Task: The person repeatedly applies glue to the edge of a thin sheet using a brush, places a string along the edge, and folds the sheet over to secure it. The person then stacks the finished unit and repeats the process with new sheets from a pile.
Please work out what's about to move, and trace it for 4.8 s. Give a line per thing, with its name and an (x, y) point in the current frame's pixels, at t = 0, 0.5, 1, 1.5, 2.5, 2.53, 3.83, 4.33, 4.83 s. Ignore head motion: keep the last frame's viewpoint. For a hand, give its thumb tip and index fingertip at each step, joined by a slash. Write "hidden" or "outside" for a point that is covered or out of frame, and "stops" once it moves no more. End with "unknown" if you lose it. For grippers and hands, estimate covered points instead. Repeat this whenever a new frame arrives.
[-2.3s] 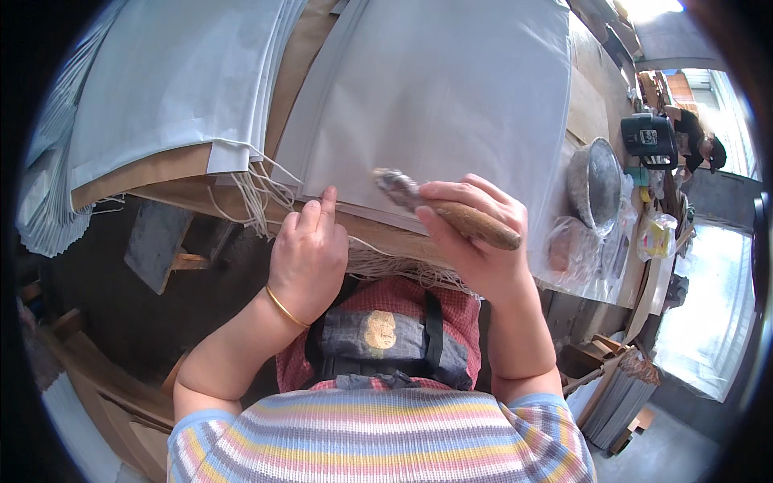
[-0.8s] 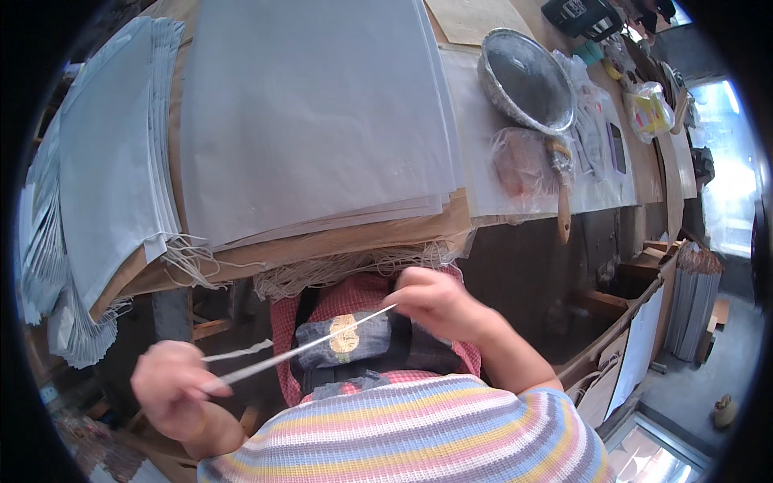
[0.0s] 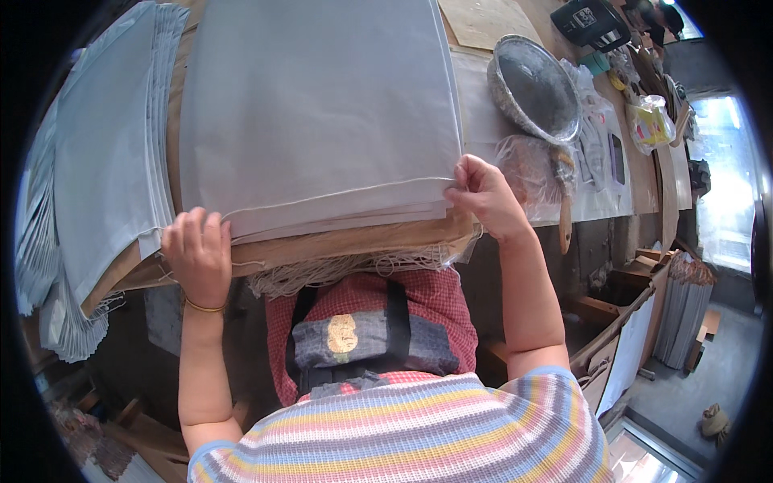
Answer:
wooden-handled glue brush: (565, 193) (565, 193) (565, 193) (565, 193) (565, 193) (565, 193) (565, 193) (585, 191) (574, 111)
white paper bag sheet: (320, 103) (314, 105) (313, 101) (315, 103) (304, 87) (309, 86) (102, 162) (100, 128) (100, 128)
left hand: (222, 223)/(214, 211) (255, 243)/(252, 212) (246, 234)/(246, 212) (240, 212)/(233, 209) (230, 219)/(208, 188) (226, 217)/(204, 186) (111, 254)/(94, 253) (255, 245)/(254, 195) (253, 294)/(252, 275)
right hand: (445, 192)/(461, 186) (433, 189)/(430, 184) (431, 178)/(438, 178) (428, 165)/(436, 168) (446, 174)/(468, 152) (456, 172)/(471, 152) (421, 223)/(402, 212) (583, 196)/(585, 183) (564, 95)/(569, 110)

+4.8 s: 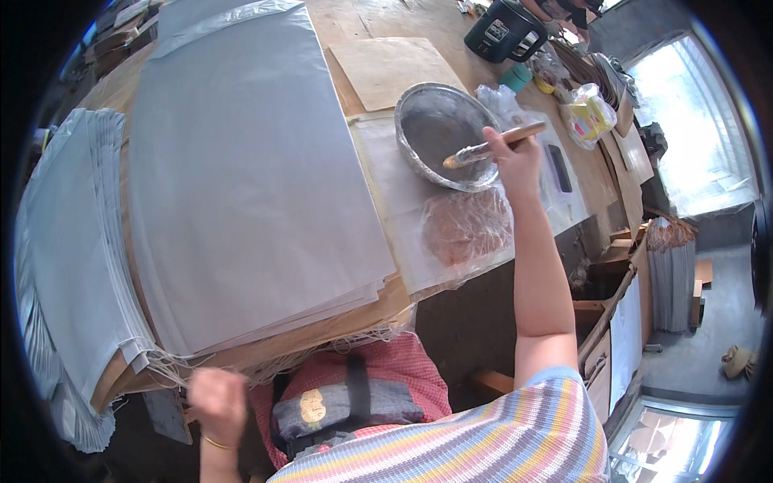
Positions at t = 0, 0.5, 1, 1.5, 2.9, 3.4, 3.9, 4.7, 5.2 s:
wooden-handled glue brush: (493, 145) (481, 172) (236, 327) (267, 297) (495, 235) stops
white paper bag sheet: (248, 175) (248, 175) (248, 175) (248, 175) (248, 175) (248, 175) (251, 204) (248, 199) (244, 191)
white string: hidden hidden (259, 353) (261, 351) (282, 328) (283, 290) (276, 292) hidden hidden
left hand: (236, 385)/(231, 370) (268, 380)/(273, 369) (243, 367)/(240, 367) (241, 361)/(238, 361) (170, 364)/(170, 356) (190, 327)/(180, 314) (223, 341)/(217, 317) (211, 304)/(199, 298) (239, 323)/(195, 293)
right hand: (480, 130)/(489, 143) (493, 151)/(494, 160) (248, 329)/(238, 321) (265, 294)/(271, 295) (412, 284)/(401, 276) (387, 264)/(396, 259) (370, 264)/(364, 259) (358, 236)/(364, 219) (375, 245)/(399, 215)

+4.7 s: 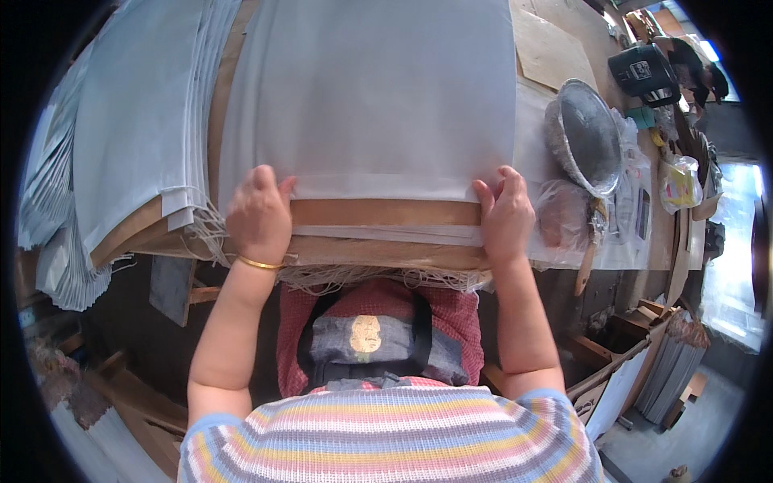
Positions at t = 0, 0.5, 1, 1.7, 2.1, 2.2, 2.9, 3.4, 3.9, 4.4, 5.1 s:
wooden-handled glue brush: (592, 242) (592, 242) (592, 242) (592, 242) (592, 242) (592, 242) (598, 227) (594, 230) (610, 270) (345, 194) (498, 204)
white paper bag sheet: (384, 94) (389, 83) (399, 63) (159, 82) (141, 105) (134, 118) (135, 95) stops
left hand: (293, 182)/(280, 171) (317, 214)/(280, 163) (327, 229)/(299, 209) (104, 247)/(113, 259) (131, 215)/(106, 203) (183, 216)/(150, 192) (322, 225)/(320, 170) (245, 286)/(219, 258) (335, 277)/(343, 265) (293, 274)/(287, 266) (282, 241)/(283, 235)
right hand: (483, 181)/(495, 169) (491, 198)/(520, 181) (537, 230)/(532, 201) (286, 159)/(281, 131) (295, 250)/(269, 212) (371, 269)/(358, 232) (576, 247)/(571, 220) (597, 251)/(597, 226) (606, 276)/(613, 269) (320, 184)/(334, 198) (507, 187)/(505, 197)

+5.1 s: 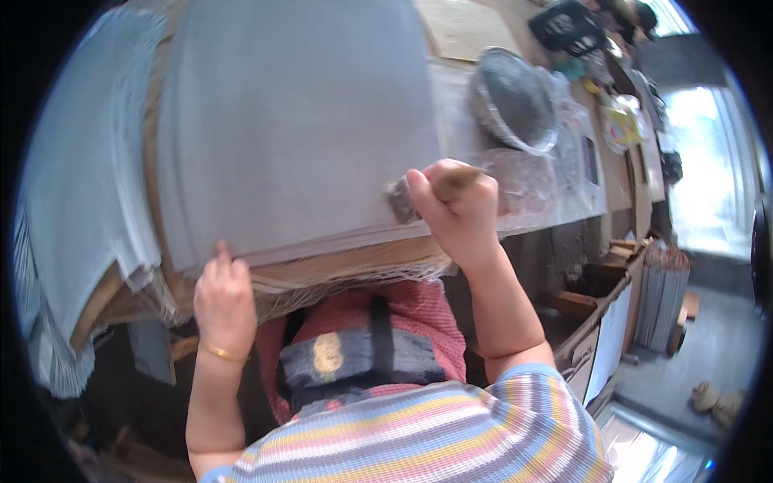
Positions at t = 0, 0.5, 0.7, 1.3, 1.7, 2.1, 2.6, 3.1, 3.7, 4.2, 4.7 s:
wooden-handled glue brush: (432, 191) (537, 187) stops
metal glue bowl: (516, 101) (516, 101) (506, 98) (506, 85) stops
white string: hidden hidden hidden hidden hidden hidden (331, 354) (317, 345) (278, 206) (310, 207) (286, 217)
left hand: (236, 280)/(236, 274) (232, 284)/(229, 281) (231, 287)/(226, 283) (234, 289)/(229, 284) (300, 318)/(301, 311) (318, 315)/(315, 306) (308, 365)/(306, 364) (107, 350)/(117, 355) (114, 248)/(116, 250) (207, 253)/(209, 230) (226, 265)/(220, 233)
right hand: (437, 172)/(439, 182) (561, 173)/(557, 164) (554, 136)/(547, 138) (555, 124)/(551, 125) (468, 290)/(470, 286) (418, 312)/(416, 305) (362, 350)/(352, 332) (522, 300)/(517, 291) (447, 190)/(448, 185) (424, 209)/(437, 199) (405, 208)/(401, 202)

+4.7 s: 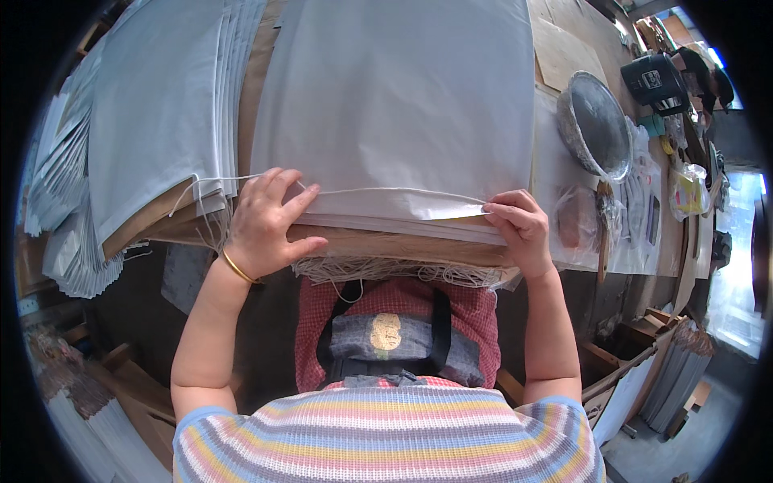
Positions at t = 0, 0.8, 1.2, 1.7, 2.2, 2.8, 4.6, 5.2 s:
wooden-handled glue brush: (604, 227) (604, 227) (604, 227) (604, 227) (604, 227) (604, 227) (396, 220) (390, 193)
white paper bag sheet: (401, 106) (406, 94) (408, 97) (416, 82) (144, 90) (148, 115) stops
left hand: (306, 216)/(311, 184) (303, 177)/(290, 176) (343, 232)/(306, 161) (318, 204)/(286, 211) (100, 237)/(106, 250) (288, 167)/(263, 133) (306, 270)/(303, 265) (320, 253)/(315, 250)
right hand: (490, 214)/(488, 207) (491, 189)/(504, 169) (460, 220)/(509, 184) (545, 236)/(544, 204) (278, 160)/(274, 128) (551, 244)/(543, 228) (386, 236)/(380, 211) (383, 198)/(391, 198)

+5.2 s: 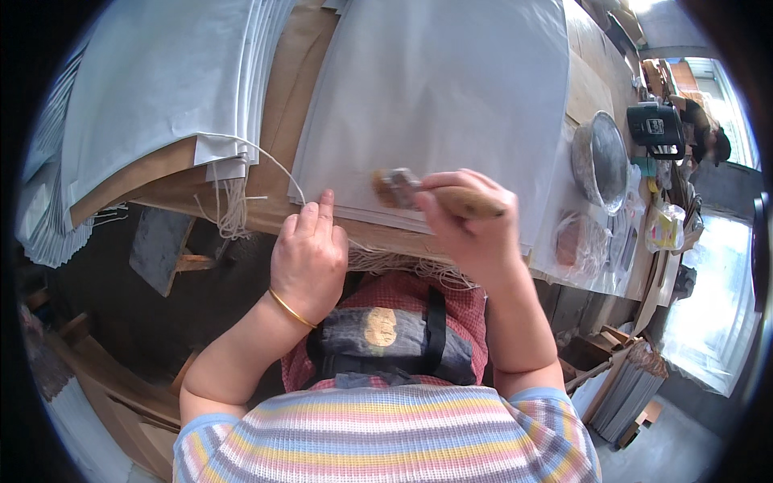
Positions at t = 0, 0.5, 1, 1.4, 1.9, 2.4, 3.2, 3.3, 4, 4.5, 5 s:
wooden-handled glue brush: (437, 194) (536, 218) (590, 268) stops
white paper bag sheet: (435, 103) (435, 103) (435, 103) (435, 103) (435, 103) (439, 110) (445, 108) (445, 106) (451, 104) (451, 80) (406, 41)
white string: hidden (333, 241) (390, 294) (391, 352) (430, 192) (434, 198) (432, 197) (433, 197) (285, 182) hidden hidden
left hand: (333, 243)/(327, 237) (319, 239)/(313, 239) (346, 331)/(343, 333) (281, 355)/(264, 347) (310, 174)/(306, 168) (316, 197)/(337, 180) (327, 194)/(346, 177) (328, 190)/(339, 181) (401, 254)/(411, 174) (310, 175)/(296, 131) (250, 196)/(237, 219)
right hand: (429, 198)/(436, 199) (539, 213)/(538, 216) (583, 284)/(588, 266) (499, 347)/(498, 340) (517, 220)/(519, 218) (511, 231)/(525, 229) (507, 223)/(508, 222) (507, 220)/(508, 220) (390, 244)/(411, 178) (525, 221)/(535, 209) (496, 215)/(501, 196)

